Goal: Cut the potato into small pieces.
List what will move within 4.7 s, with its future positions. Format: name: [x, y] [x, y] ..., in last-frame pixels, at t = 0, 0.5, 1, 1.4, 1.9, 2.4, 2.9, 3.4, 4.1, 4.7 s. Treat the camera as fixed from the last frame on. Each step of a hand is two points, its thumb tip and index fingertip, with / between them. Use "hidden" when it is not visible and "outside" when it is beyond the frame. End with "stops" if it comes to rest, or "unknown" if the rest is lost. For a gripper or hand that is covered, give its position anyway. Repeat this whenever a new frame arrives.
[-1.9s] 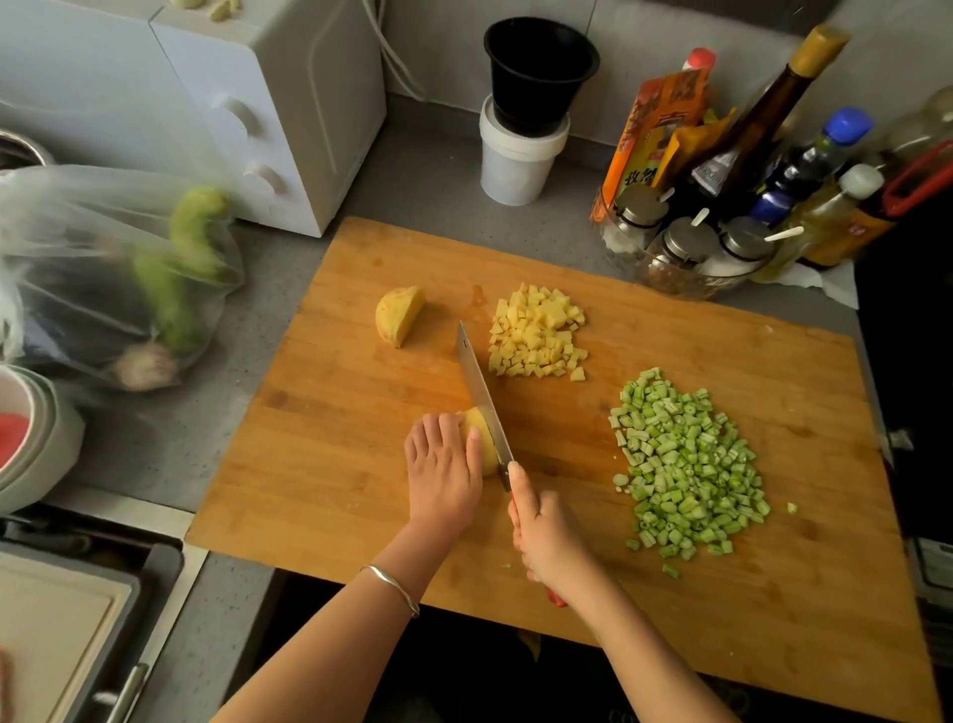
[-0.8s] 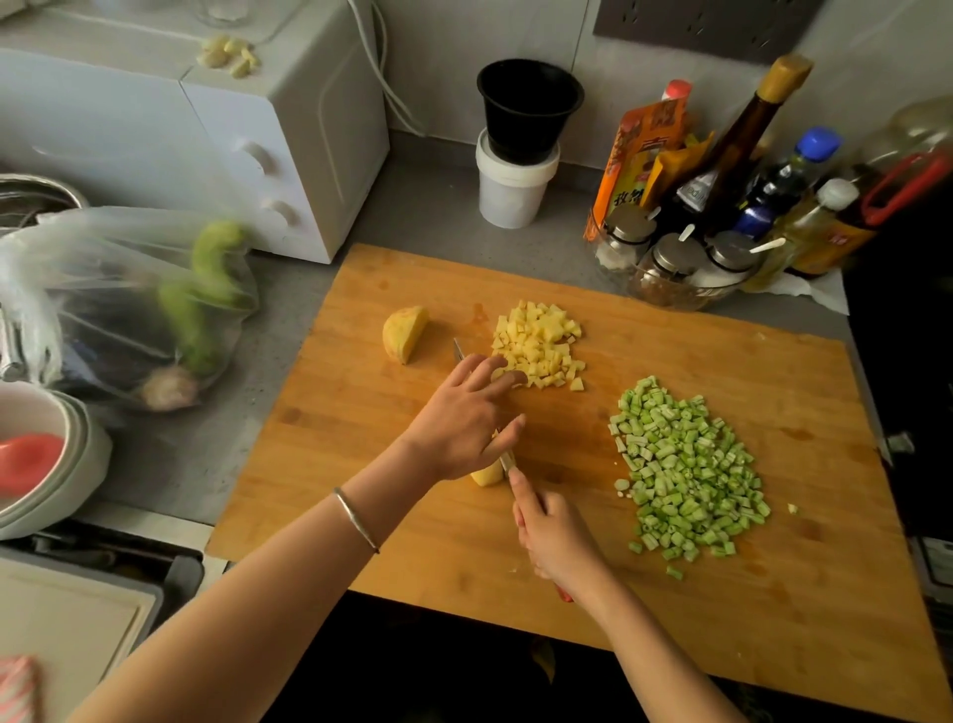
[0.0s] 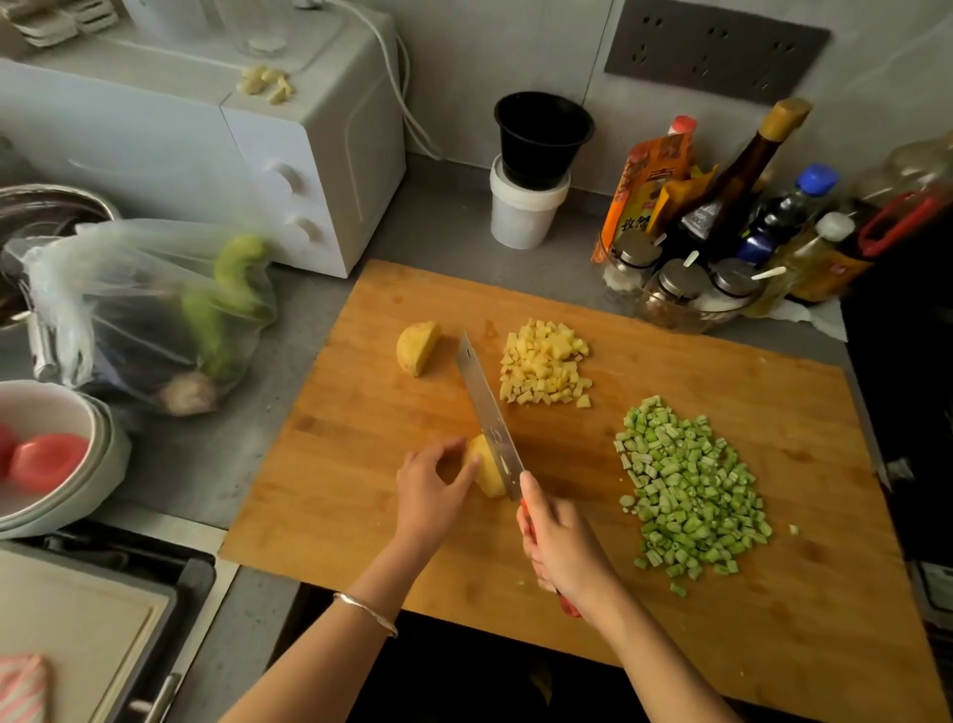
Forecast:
red-handled kitchen knife: [500, 440] [496, 442] [489, 443] [500, 433] [486, 442] [483, 449] [477, 449] [507, 437] [577, 437] [528, 449]
peeled potato chunk: [484, 465] [484, 466] [494, 462] [488, 465] [486, 465] [488, 466] [489, 465] [484, 465] [492, 468] [468, 446]
left hand: [476, 453]/[466, 437] [477, 453]/[470, 444] [476, 455]/[471, 442] [472, 455]/[464, 441] [463, 500]/[463, 463] [464, 500]/[466, 466] [470, 505]/[472, 466] [473, 504]/[470, 462] [486, 483]/[512, 442] [489, 466]/[453, 425]
right hand: [521, 471]/[528, 527] [513, 471]/[522, 531] [500, 478]/[503, 533] [515, 455]/[520, 513] [500, 473]/[508, 530] [496, 477]/[498, 538] [488, 477]/[491, 530] [523, 455]/[523, 514] [592, 461]/[584, 517] [544, 473]/[553, 525]

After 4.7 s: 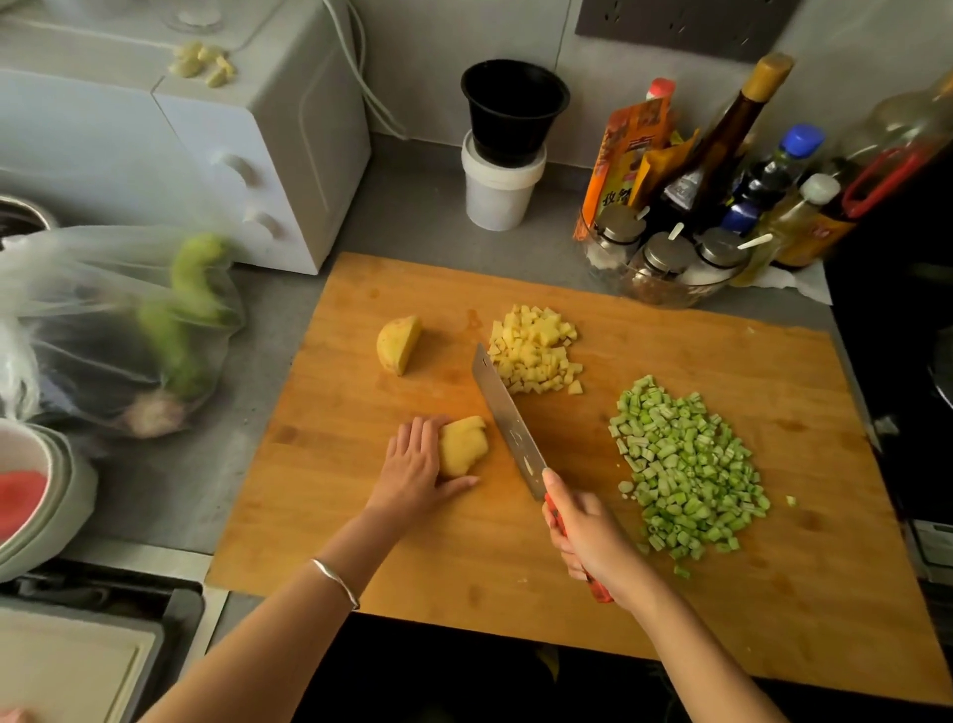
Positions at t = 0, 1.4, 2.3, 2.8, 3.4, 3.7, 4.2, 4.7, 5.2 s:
red-handled kitchen knife: [523, 446] [502, 434] [492, 419] [493, 426] [498, 422] [490, 426] [493, 429] [496, 432] [514, 414]
left hand: [483, 464]/[443, 423] [480, 462]/[450, 419] [467, 428]/[453, 427] [468, 428]/[455, 428] [461, 436]/[449, 423] [460, 435]/[448, 425] [461, 435]/[450, 424] [461, 437]/[451, 423] [494, 445]/[468, 405]
right hand: [541, 469]/[554, 521] [527, 463]/[541, 524] [512, 447]/[526, 507] [511, 450]/[525, 511] [523, 455]/[530, 513] [512, 458]/[526, 516] [514, 447]/[527, 506] [514, 450]/[522, 508] [532, 428]/[541, 481]

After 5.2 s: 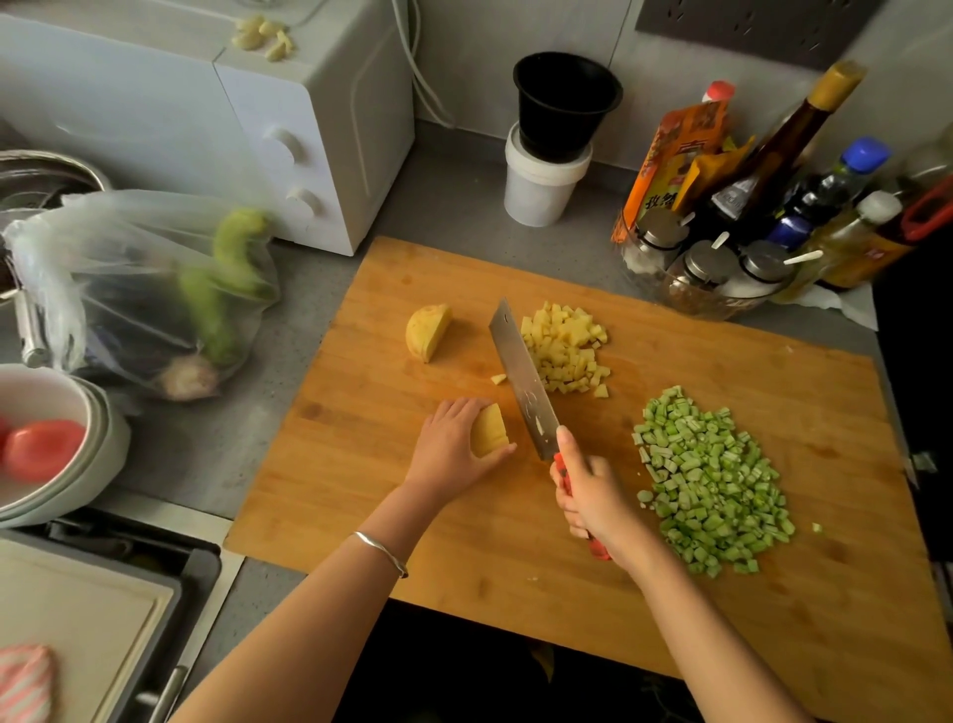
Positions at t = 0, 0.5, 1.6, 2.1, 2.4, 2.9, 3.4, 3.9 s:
red-handled kitchen knife: [539, 411] [518, 430] [508, 423] [502, 419] [500, 421] [500, 417] [554, 396] [554, 405]
left hand: [515, 441]/[492, 398] [499, 469]/[474, 413] [472, 418]/[472, 427] [470, 417]/[468, 429] [470, 421]/[467, 433] [504, 461]/[476, 413] [508, 450]/[480, 409] [516, 426]/[492, 390]
right hand: [557, 427]/[561, 481] [539, 455]/[550, 511] [530, 453]/[545, 514] [519, 440]/[530, 505] [515, 449]/[519, 511] [519, 443]/[526, 505] [572, 410]/[579, 460] [575, 426]/[580, 479]

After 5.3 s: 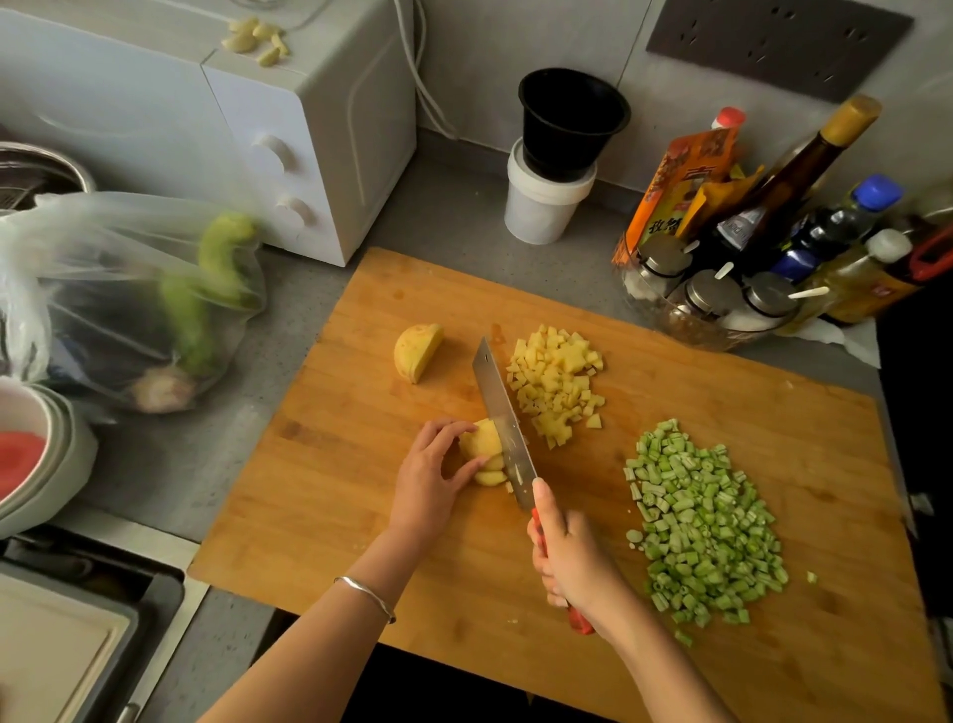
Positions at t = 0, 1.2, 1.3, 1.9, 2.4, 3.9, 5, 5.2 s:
red-handled kitchen knife: [514, 446] [503, 443] [502, 443] [504, 437] [501, 446] [545, 411] [556, 426] [582, 424]
pile of diced potato: [555, 380] [555, 380] [555, 380] [555, 380] [555, 380] [564, 369] [571, 359] [557, 378]
left hand: [482, 459]/[475, 430] [480, 460]/[469, 431] [480, 460]/[469, 431] [478, 461]/[464, 429] [477, 459]/[464, 428] [542, 413]/[542, 370] [573, 390]/[585, 362] [556, 398]/[571, 364]
right hand: [535, 477]/[546, 541] [523, 473]/[527, 536] [525, 472]/[531, 539] [525, 468]/[530, 530] [517, 472]/[530, 538] [557, 441]/[582, 438] [568, 464]/[610, 469] [603, 472]/[634, 478]

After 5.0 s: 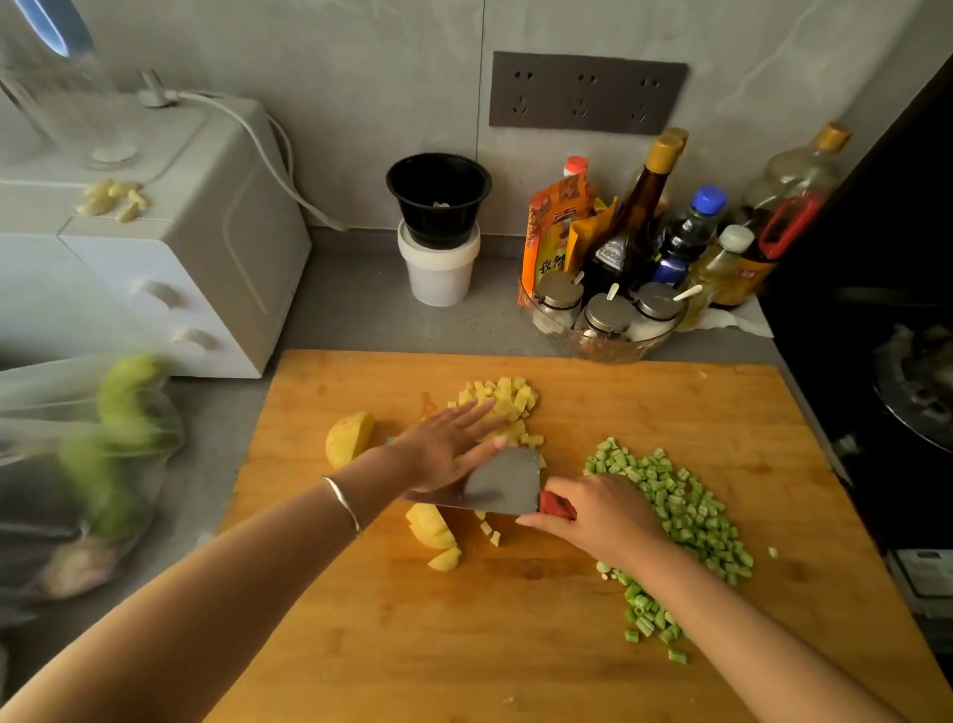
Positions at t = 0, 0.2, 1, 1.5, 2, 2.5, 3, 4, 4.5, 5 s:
red-handled kitchen knife: [499, 482] [522, 472] [532, 480] [499, 498] [469, 500] [446, 522] [446, 516] [431, 523] stops
pile of diced potato: [500, 408] [495, 432] stops
left hand: [503, 443]/[511, 410] [482, 461]/[496, 417] [436, 568]/[413, 536] [458, 575]/[454, 562] [410, 502]/[410, 485] [443, 543]/[417, 482] [425, 557]/[399, 503] [440, 582]/[420, 525] [439, 585]/[418, 525] [432, 580]/[411, 527]
right hand: [517, 517]/[561, 507] [550, 516]/[585, 509] [557, 523]/[572, 571] [527, 544]/[535, 588] [492, 534]/[503, 586] [469, 553]/[486, 610] [472, 549]/[486, 609] [459, 547]/[483, 613] [453, 548]/[474, 616] [453, 545]/[474, 612]

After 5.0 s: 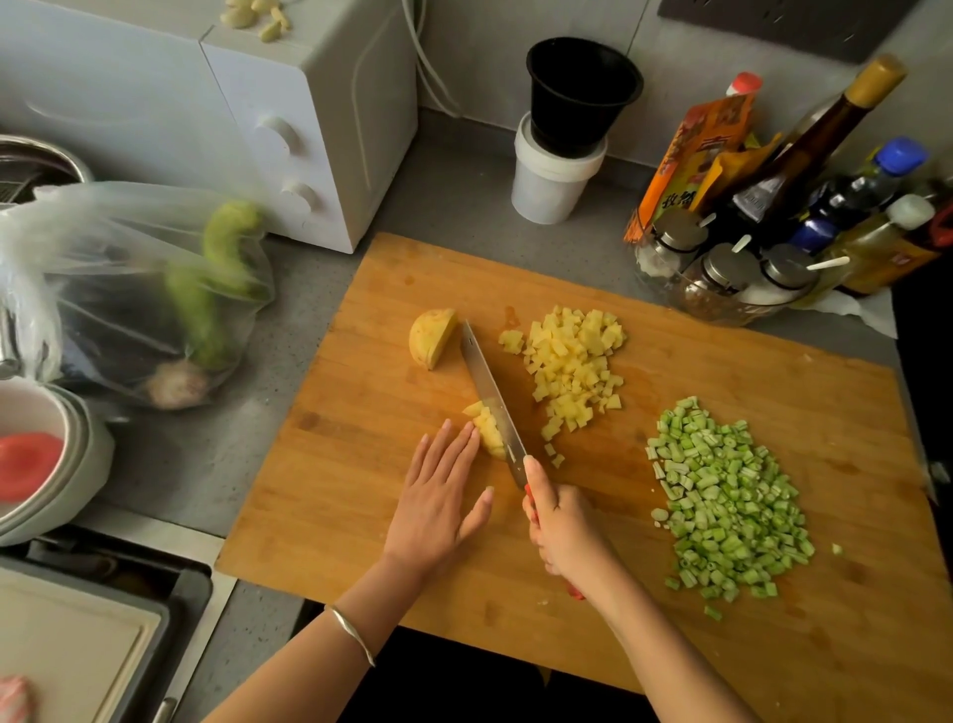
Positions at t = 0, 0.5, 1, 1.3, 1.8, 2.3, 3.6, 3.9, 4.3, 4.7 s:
red-handled kitchen knife: [506, 426] [549, 413] [559, 412] [563, 413] [544, 422] [572, 421] [567, 424] [536, 444] [506, 464] [497, 466]
left hand: [495, 481]/[478, 430] [486, 441]/[478, 406] [487, 397]/[486, 401] [509, 400]/[506, 388] [505, 455]/[485, 409] [524, 418]/[516, 397] [511, 434]/[501, 405] [493, 473]/[467, 422] [468, 469]/[460, 442] [465, 466]/[461, 442]
right hand: [525, 454]/[533, 519] [571, 436]/[575, 493] [580, 438]/[583, 495] [585, 444]/[583, 501] [569, 458]/[569, 516] [596, 458]/[590, 517] [593, 463]/[587, 522] [562, 480]/[559, 542] [528, 503]/[525, 564] [517, 500]/[520, 566]

